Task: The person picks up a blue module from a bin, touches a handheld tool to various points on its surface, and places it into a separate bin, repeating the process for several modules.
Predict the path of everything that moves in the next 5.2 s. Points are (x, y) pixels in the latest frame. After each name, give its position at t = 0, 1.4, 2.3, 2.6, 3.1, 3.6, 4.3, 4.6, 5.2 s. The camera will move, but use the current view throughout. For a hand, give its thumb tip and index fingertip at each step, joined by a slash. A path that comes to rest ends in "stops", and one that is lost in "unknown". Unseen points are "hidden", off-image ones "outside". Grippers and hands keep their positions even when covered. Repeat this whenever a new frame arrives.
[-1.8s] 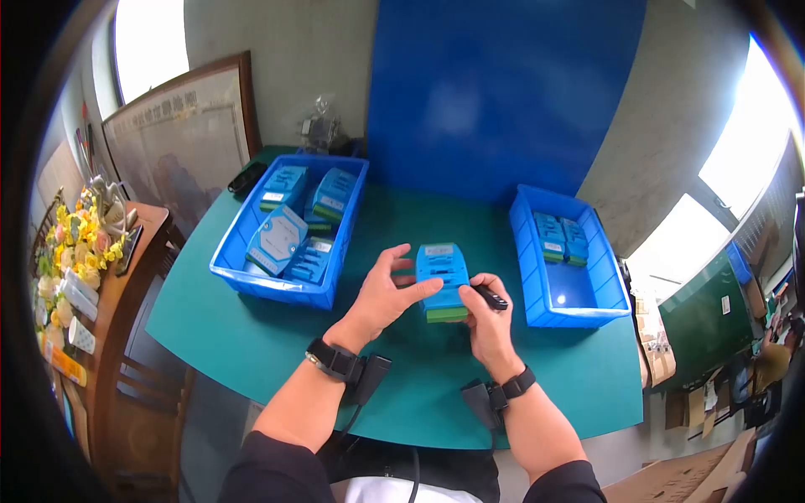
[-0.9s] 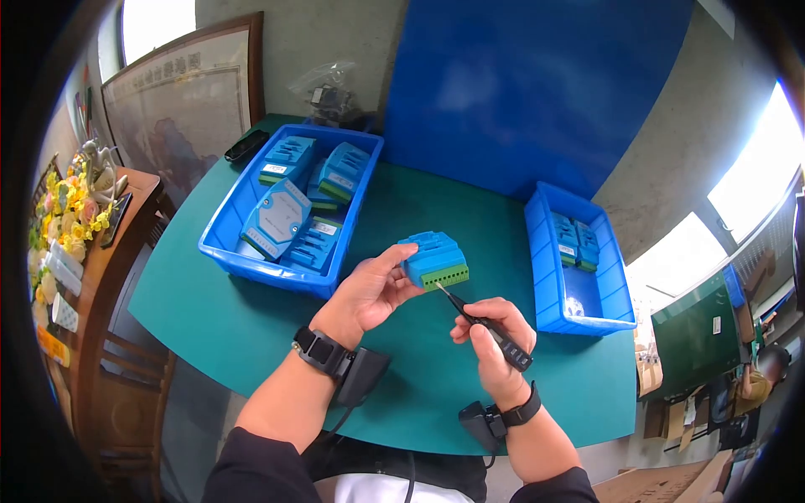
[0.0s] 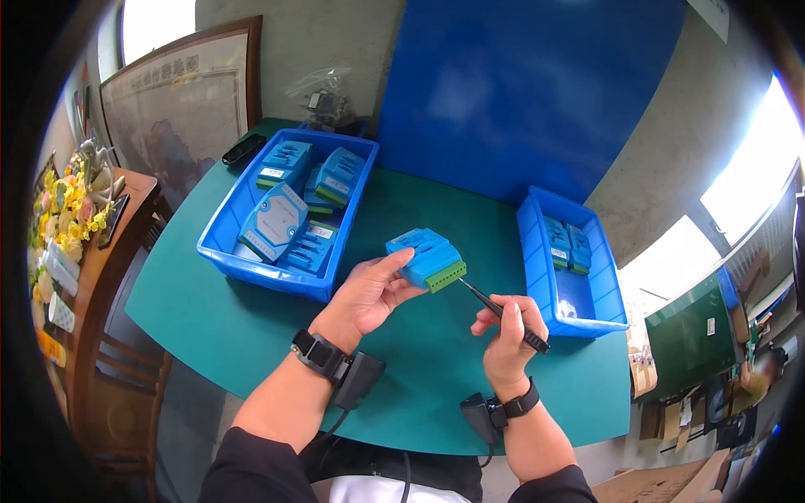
black tweezers: (503, 316) (515, 308) (485, 327) (511, 317) (473, 338) (510, 315) (486, 325) (514, 304) (500, 292)
blue module with green terminals: (426, 259) (477, 264) (422, 251) (424, 247) (427, 247) (431, 253) (453, 273) (448, 270) (309, 200)
left hand: (407, 251)/(416, 256) (424, 251)/(446, 286) (421, 260)/(402, 229) (427, 269)/(393, 220) (435, 281)/(405, 215) (437, 286)/(416, 225) (450, 307)/(441, 241) (449, 294)/(431, 241) (306, 220)/(290, 170)
right hand: (504, 302)/(493, 298) (483, 290)/(504, 271) (476, 317)/(465, 304) (518, 305)/(498, 295) (460, 324)/(451, 317) (511, 300)/(499, 294) (475, 317)/(479, 309) (505, 299)/(516, 287) (484, 286)/(496, 275)

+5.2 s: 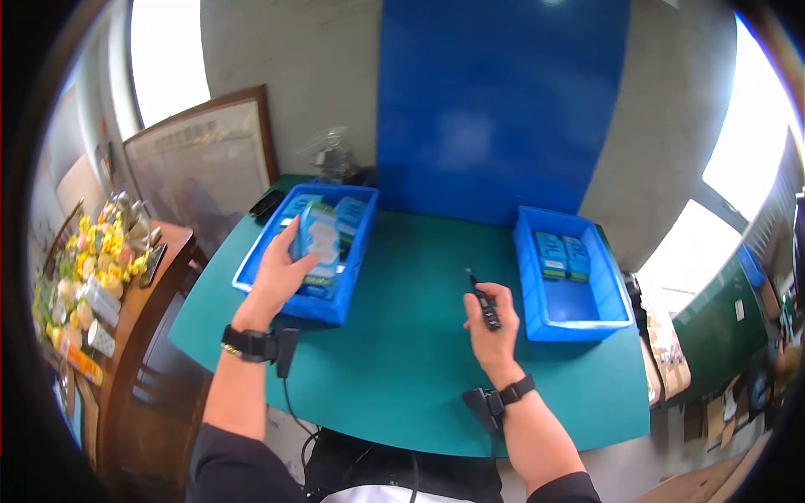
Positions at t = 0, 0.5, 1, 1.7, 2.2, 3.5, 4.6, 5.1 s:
black tweezers: (483, 302) (473, 309) (452, 291) (509, 306) (500, 303) (446, 335) (475, 322) (473, 322)
blue module with green terminals: (318, 241) (323, 266) stops
blue module with green terminals: (551, 254) (551, 254) (530, 258) (479, 268) (456, 286) (417, 279) (423, 270) (427, 278)
left hand: (316, 256)/(301, 219) (501, 296)/(499, 261) (556, 281)/(560, 251) (482, 295)/(478, 228) (436, 282)/(429, 277) (398, 265)/(408, 269) (421, 295)/(419, 269) (420, 297)/(421, 264)
right hand: (467, 298)/(479, 288) (457, 306)/(471, 293) (450, 313)/(451, 298) (498, 286)/(491, 283) (480, 292)/(488, 285) (443, 335)/(440, 323) (465, 318)/(467, 308) (464, 325)/(466, 311)

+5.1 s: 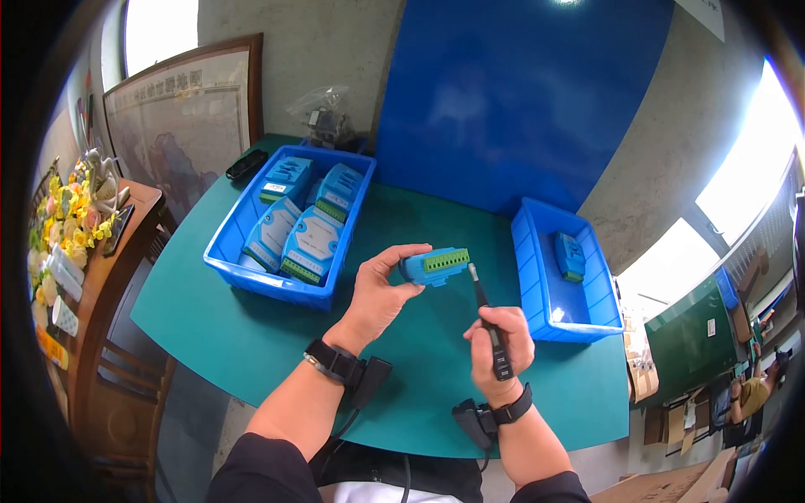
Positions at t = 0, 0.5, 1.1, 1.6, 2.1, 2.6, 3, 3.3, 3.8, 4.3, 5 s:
black tweezers: (491, 324) (494, 324) (497, 331) (484, 338) (488, 343) (498, 306) (494, 310) (506, 296) (493, 300) (483, 304) (467, 285)
blue module with green terminals: (434, 267) (432, 264) (430, 262) (428, 264) (428, 264) (419, 243) (428, 252) (429, 266) (304, 172) (300, 180) (300, 180)
blue module with green terminals: (570, 257) (570, 257) (570, 257) (570, 257) (570, 257) (570, 257) (570, 257) (570, 257) (570, 257) (570, 257) (572, 278)
left hand: (425, 289)/(430, 252) (414, 285)/(427, 254) (405, 277)/(430, 255) (405, 275)/(435, 266) (404, 276)/(435, 266) (392, 244)/(412, 247) (401, 249)/(422, 253) (407, 247)/(421, 249) (303, 152)/(292, 160) (534, 207)/(516, 197) (577, 260)/(577, 256)
right hand: (480, 326)/(485, 311) (484, 323)/(486, 309) (494, 327)/(489, 317) (489, 330)/(477, 327) (507, 340)/(482, 332) (506, 298)/(502, 297) (503, 304)/(493, 301) (499, 290)/(506, 284) (485, 294)/(490, 289) (471, 297)/(482, 292) (453, 300)/(467, 292)

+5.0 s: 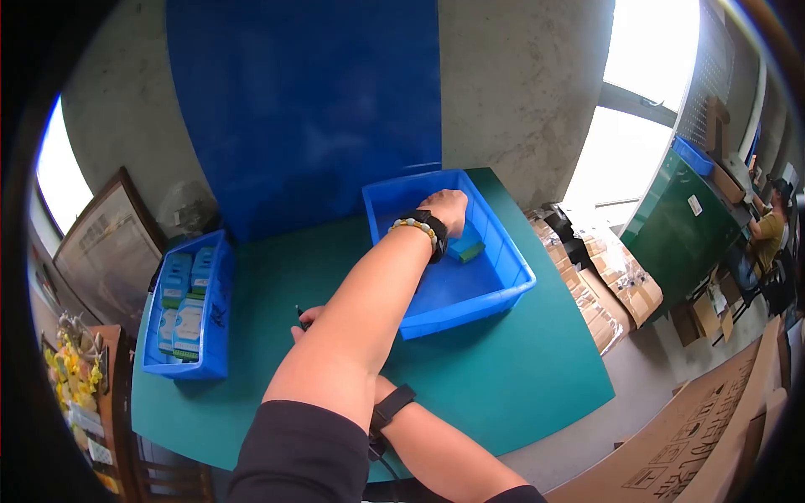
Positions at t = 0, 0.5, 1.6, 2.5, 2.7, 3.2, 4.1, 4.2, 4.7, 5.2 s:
black tweezers: (302, 316) (346, 321) (302, 323) (278, 366) (278, 366) (295, 345) (313, 320) (294, 318) (288, 346) (292, 345)
blue module with green terminals: (463, 241) (321, 254) (266, 312) (263, 313) (264, 314) (263, 307) (293, 302) (274, 323) (257, 303) (253, 304)
left hand: (446, 223)/(451, 217) (294, 257)/(295, 237) (227, 310)/(249, 309) (230, 311)/(246, 310) (230, 311)/(247, 311) (238, 315)/(251, 308) (231, 314)/(276, 323) (225, 313)/(271, 321) (236, 318)/(235, 294) (237, 320)/(237, 293)
right hand: (293, 334)/(305, 321) (319, 303)/(319, 301) (292, 331)/(298, 315) (274, 368)/(274, 357) (275, 368)/(278, 358) (293, 346)/(296, 336) (292, 330)/(304, 315) (282, 340)/(287, 324) (294, 341)/(284, 336) (293, 336)/(288, 335)

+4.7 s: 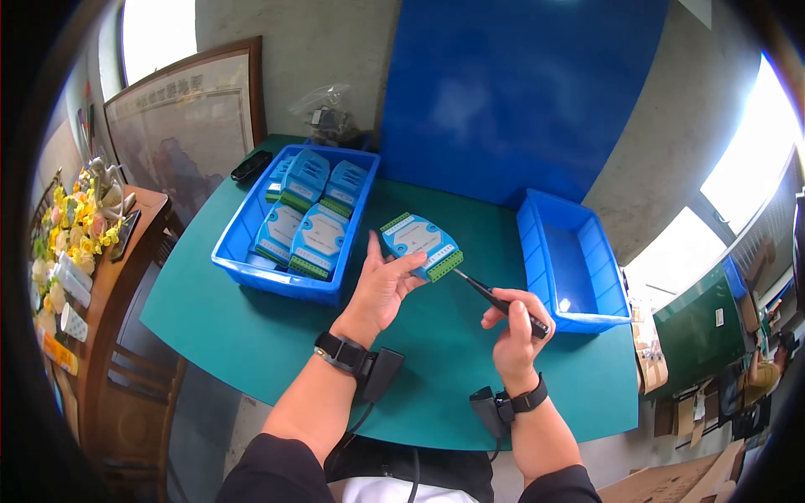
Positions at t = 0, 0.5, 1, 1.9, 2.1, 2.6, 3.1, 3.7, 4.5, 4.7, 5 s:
black tweezers: (502, 303) (503, 303) (492, 307) (507, 292) (504, 288) (505, 291) (516, 292) (514, 288) (594, 262) (620, 247) (600, 251)
blue module with green terminals: (421, 246) (425, 246) (420, 239) (439, 258) (454, 271) (464, 283) (458, 273) (446, 263) (548, 224) (587, 244) (566, 244)
left hand: (421, 254)/(401, 227) (427, 257)/(418, 228) (429, 266)/(390, 211) (445, 290)/(422, 226) (456, 305)/(445, 245) (456, 317)/(457, 256) (443, 304)/(450, 252) (439, 285)/(438, 244) (447, 266)/(438, 253) (439, 265)/(432, 258) (439, 269)/(435, 260)
right hand: (516, 301)/(498, 293) (514, 296)/(498, 293) (503, 296)/(485, 297) (507, 296)/(512, 278) (498, 295)/(507, 277) (501, 294)/(505, 278) (519, 294)/(520, 282) (502, 301)/(510, 285) (571, 252)/(586, 243) (597, 248)/(608, 249) (576, 245)/(585, 248)

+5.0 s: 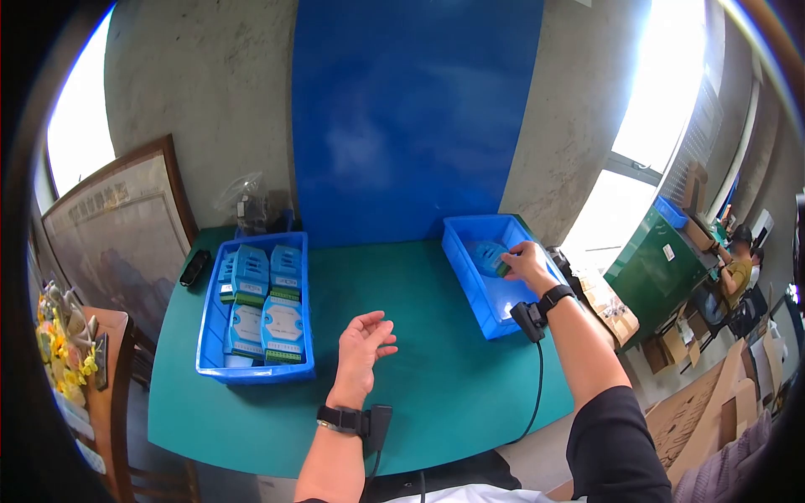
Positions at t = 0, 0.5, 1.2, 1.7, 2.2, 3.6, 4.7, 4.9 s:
black tweezers: (523, 256) (488, 276) (429, 309) (427, 320) (428, 321) (428, 360) (431, 345) (436, 354)
blue module with green terminals: (283, 328) (283, 328) (285, 327) (286, 326) (285, 291) (371, 321) stops
left hand: (388, 323)/(382, 315) (392, 323)/(385, 314) (325, 312)/(300, 291) (296, 331)/(259, 313) (279, 305)/(262, 289) (362, 318)/(371, 313) (363, 321)/(368, 314) (362, 322)/(365, 316)
right hand: (502, 255)/(511, 254) (486, 272)/(480, 260) (422, 331)/(420, 308) (422, 342)/(419, 322) (420, 344)/(420, 318) (422, 356)/(418, 351) (424, 350)/(430, 338) (424, 351)/(430, 343)

